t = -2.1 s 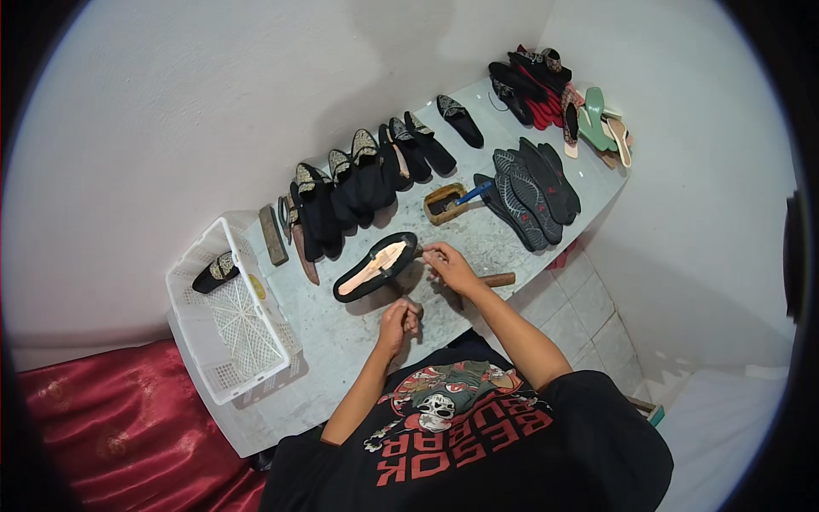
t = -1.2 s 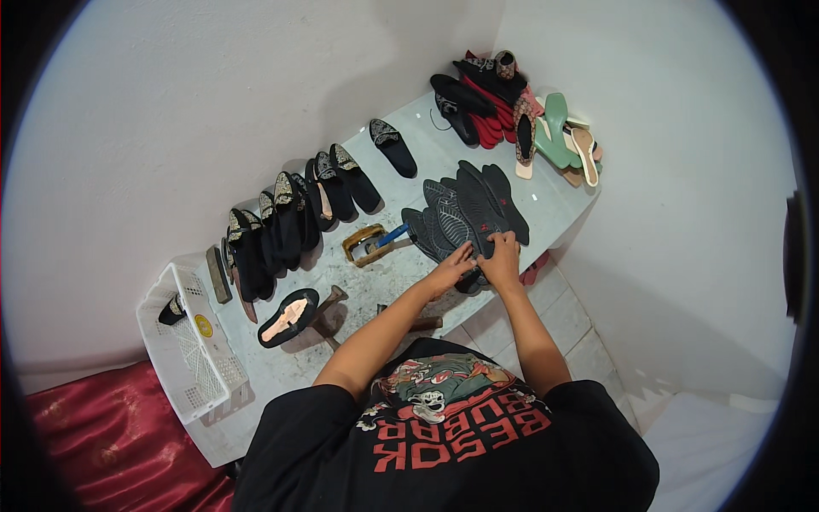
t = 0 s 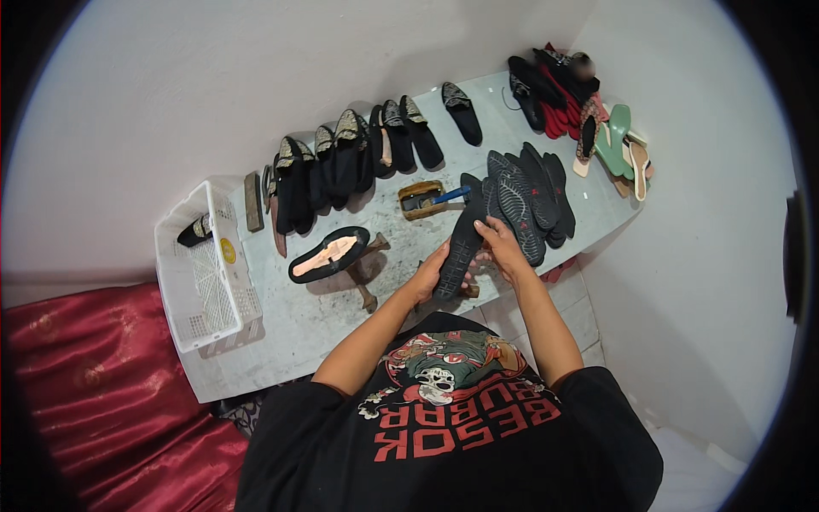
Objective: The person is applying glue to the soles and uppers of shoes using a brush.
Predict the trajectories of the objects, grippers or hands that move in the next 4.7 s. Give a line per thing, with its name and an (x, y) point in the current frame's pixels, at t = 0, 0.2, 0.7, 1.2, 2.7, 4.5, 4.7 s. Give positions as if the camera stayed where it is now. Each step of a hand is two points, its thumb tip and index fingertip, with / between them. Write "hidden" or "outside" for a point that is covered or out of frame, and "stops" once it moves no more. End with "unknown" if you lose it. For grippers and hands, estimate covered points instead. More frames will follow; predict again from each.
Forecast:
black rubber shoe sole: (463, 241) (445, 266) (365, 282) (357, 290) (384, 287) (397, 265) (399, 261)
blue-handled glue brush: (447, 196) (447, 196) (447, 196) (447, 196) (448, 197) (426, 196) (423, 194)
left hand: (447, 242)/(463, 237) (437, 270)/(448, 265) (324, 300)/(332, 285) (305, 295)/(324, 292) (369, 267)/(400, 277) (379, 246)/(412, 251) (383, 246)/(414, 244)
right hand: (477, 223)/(482, 222) (465, 227)/(468, 222) (402, 258)/(401, 254) (395, 265)/(392, 261) (459, 191)/(462, 187) (421, 191)/(424, 188) (420, 191)/(423, 189)

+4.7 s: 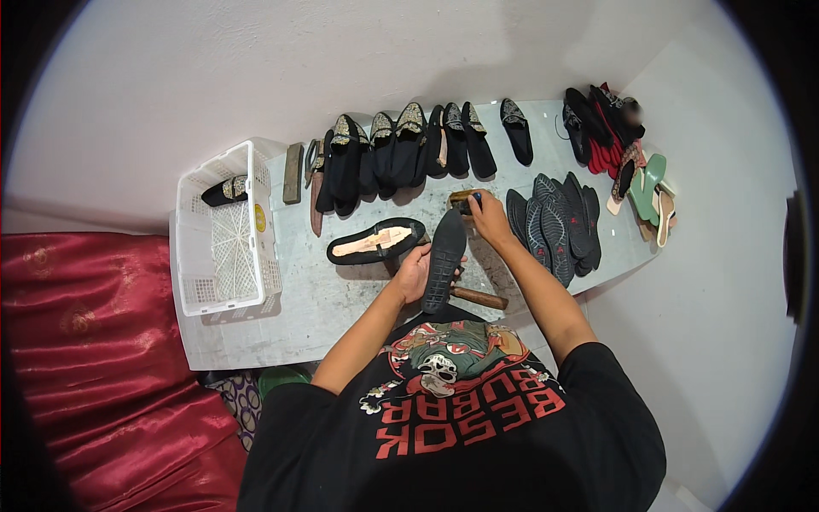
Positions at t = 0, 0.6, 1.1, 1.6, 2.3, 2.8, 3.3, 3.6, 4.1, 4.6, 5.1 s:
black rubber shoe sole: (443, 261) (449, 255) (465, 260) (467, 262) (462, 254) (462, 254) (460, 257) (454, 256) (443, 261) (443, 257) (460, 245)
blue-handled glue brush: (473, 201) (502, 196) (501, 200) (499, 203) (486, 213) (485, 209) (489, 210) (503, 186) (484, 197) (489, 195) (529, 198)
left hand: (431, 243)/(460, 247) (436, 233)/(464, 239) (452, 234)/(483, 238) (453, 236)/(485, 238) (442, 234)/(476, 238) (446, 235)/(477, 236) (444, 238)/(478, 240) (439, 242)/(473, 244) (425, 246)/(458, 245) (425, 246)/(456, 239) (440, 229)/(473, 229)
right hand: (472, 197)/(474, 196) (533, 189)/(522, 195) (514, 186)/(510, 192) (511, 190)/(511, 194) (498, 201)/(498, 205) (491, 203)/(492, 199) (502, 200)/(503, 199) (522, 172)/(515, 178) (482, 188)/(485, 190) (500, 184)/(496, 192) (547, 196)/(541, 195)

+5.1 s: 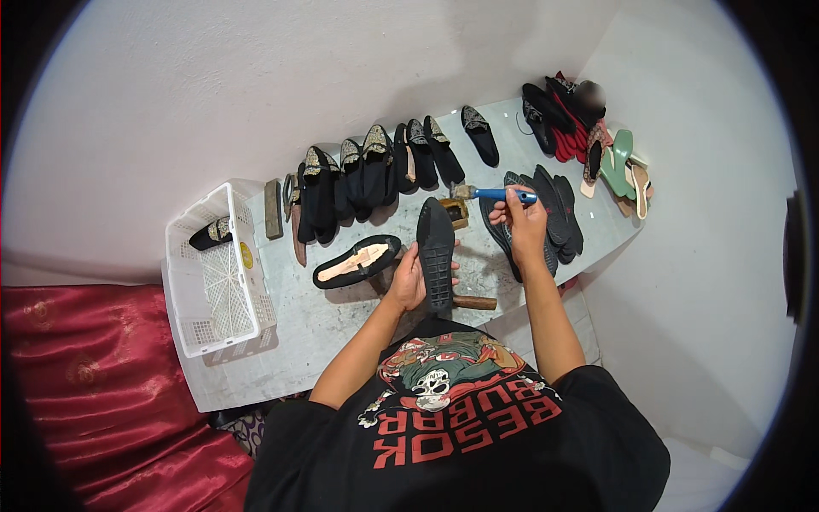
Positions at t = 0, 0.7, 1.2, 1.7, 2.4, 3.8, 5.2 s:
blue-handled glue brush: (493, 195) (475, 201) (471, 210) (466, 211) (479, 223) (460, 245) (472, 227)
right hand: (511, 189)/(506, 190) (487, 196)/(488, 197) (477, 206)/(483, 203) (473, 204)/(478, 203) (484, 214)/(489, 214) (469, 238)/(476, 235) (478, 221)/(486, 218)

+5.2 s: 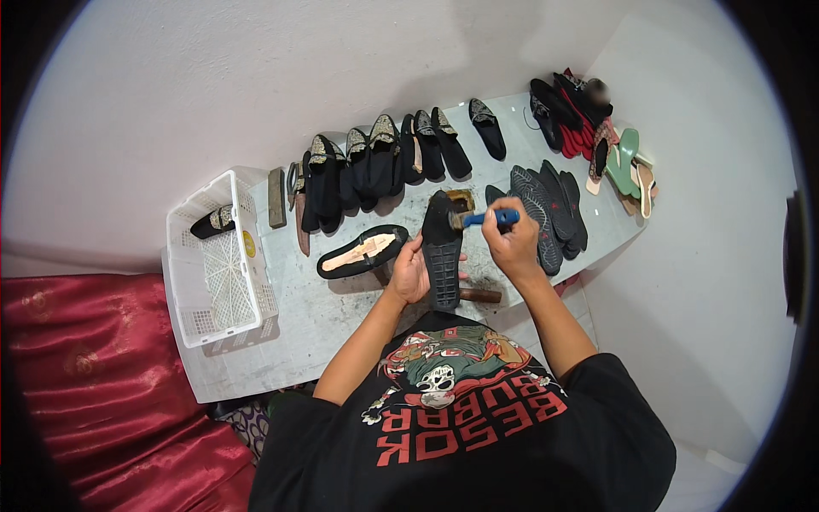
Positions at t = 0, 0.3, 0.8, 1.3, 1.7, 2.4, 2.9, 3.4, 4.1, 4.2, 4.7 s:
black rubber shoe sole: (443, 251) (448, 254) (451, 254) (446, 252) (451, 258) (444, 250) (431, 242) (434, 239) (440, 246) (434, 233) (432, 242)
blue-handled glue brush: (481, 219) (484, 207) (485, 202) (479, 217) (475, 194) (466, 212) (465, 231) (482, 222) (454, 227) (446, 246) (445, 230)
left hand: (418, 235)/(453, 234) (426, 236)/(462, 237) (427, 237)/(463, 236) (422, 236)/(460, 235) (425, 238)/(461, 237) (421, 234)/(455, 234) (405, 223)/(440, 218) (407, 223)/(445, 219) (396, 220)/(443, 209) (385, 217)/(433, 200) (373, 216)/(426, 198)
right hand: (488, 213)/(495, 211) (491, 200)/(497, 198) (494, 194)/(500, 193) (485, 209)/(492, 208) (481, 189)/(488, 187) (472, 204)/(478, 199) (471, 222)/(478, 217) (490, 212)/(496, 211) (458, 222)/(466, 217) (450, 243)/(459, 236) (450, 223)/(457, 219)

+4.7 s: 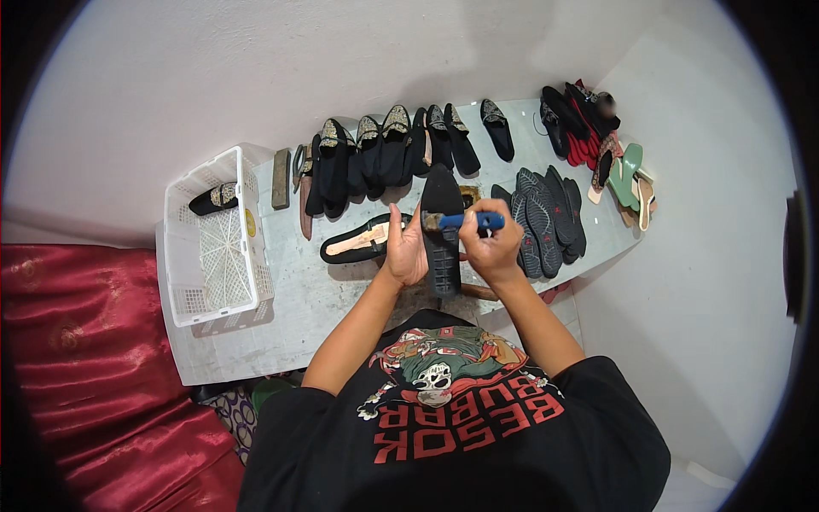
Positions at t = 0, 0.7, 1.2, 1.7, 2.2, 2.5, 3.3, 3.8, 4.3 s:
black rubber shoe sole: (442, 234) (439, 229) (437, 222) (404, 202) (368, 203) (365, 204) (389, 198) (414, 199) (395, 191)
blue-handled glue brush: (461, 221) (462, 209) (459, 204) (501, 184) (468, 193) (467, 201) (495, 186) (447, 184) (438, 219)
left hand: (385, 204)/(439, 190) (381, 197)/(439, 184) (379, 187)/(440, 177) (377, 190)/(410, 169) (335, 195)/(367, 171) (331, 196)/(362, 168) (365, 190)/(395, 172) (391, 183)/(425, 169) (371, 183)/(402, 162)
right hand: (465, 215)/(473, 212) (467, 203)/(474, 202) (465, 198)/(473, 196) (516, 179)/(518, 179) (468, 189)/(471, 188) (466, 196)/(469, 196) (510, 181)/(504, 183) (465, 175)/(460, 174) (449, 207)/(450, 207)

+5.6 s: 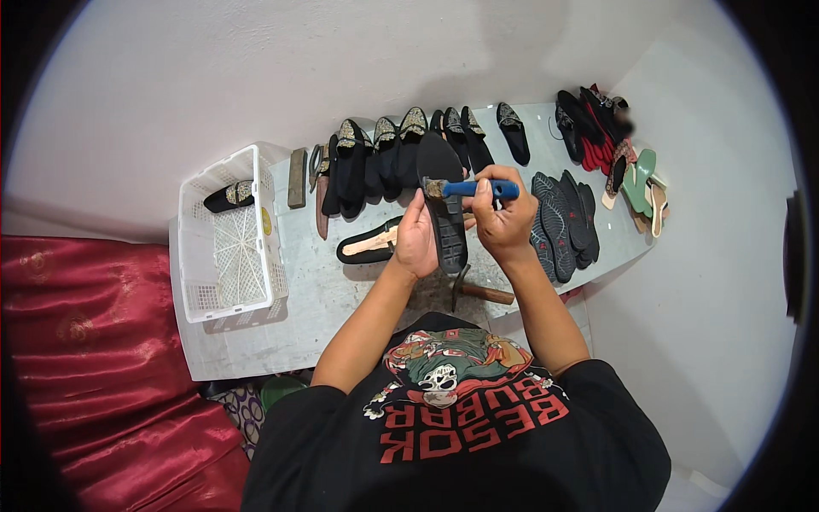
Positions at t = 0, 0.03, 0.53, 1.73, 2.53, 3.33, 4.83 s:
black rubber shoe sole: (443, 204) (442, 202) (423, 186) (444, 203) (404, 191) (416, 193) (434, 193)
blue-handled glue brush: (468, 188) (467, 192) (473, 235) (466, 201) (487, 198) (512, 178) (491, 202)
left hand: (416, 187)/(452, 174) (415, 188)/(452, 174) (397, 176)/(427, 153) (417, 187)/(451, 172) (368, 183)/(409, 161) (386, 185)/(425, 179) (401, 182)/(442, 171)
right hand: (479, 184)/(481, 182) (478, 186)/(480, 184) (484, 232)/(488, 226) (474, 197)/(479, 191) (493, 191)/(495, 191) (530, 172)/(524, 174) (504, 200)/(504, 198)

